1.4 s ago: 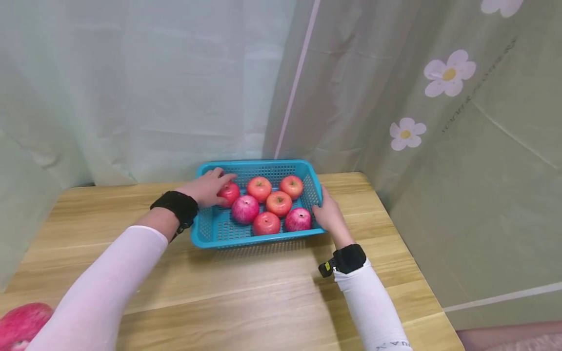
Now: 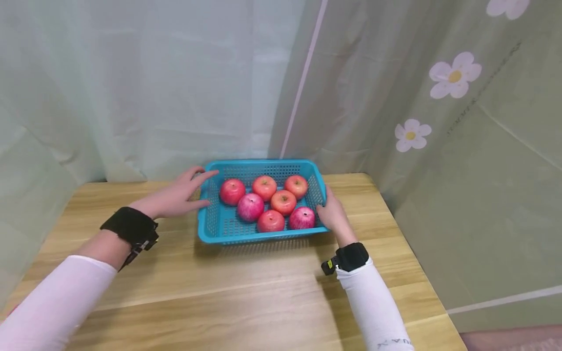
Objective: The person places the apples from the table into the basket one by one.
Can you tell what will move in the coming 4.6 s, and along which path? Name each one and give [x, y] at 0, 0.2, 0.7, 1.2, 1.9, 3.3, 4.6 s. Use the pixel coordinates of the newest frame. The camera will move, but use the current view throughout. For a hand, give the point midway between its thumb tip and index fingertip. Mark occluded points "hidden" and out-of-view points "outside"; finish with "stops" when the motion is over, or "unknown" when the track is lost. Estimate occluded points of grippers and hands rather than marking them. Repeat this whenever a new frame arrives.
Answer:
pinkish-red streaked apple: [45, 311] [45, 311] [45, 311] [45, 311] [55, 310] [124, 260] [233, 221]
left hand: [203, 189] [177, 199] [82, 249] [63, 302] [54, 312] [128, 254] [235, 226]

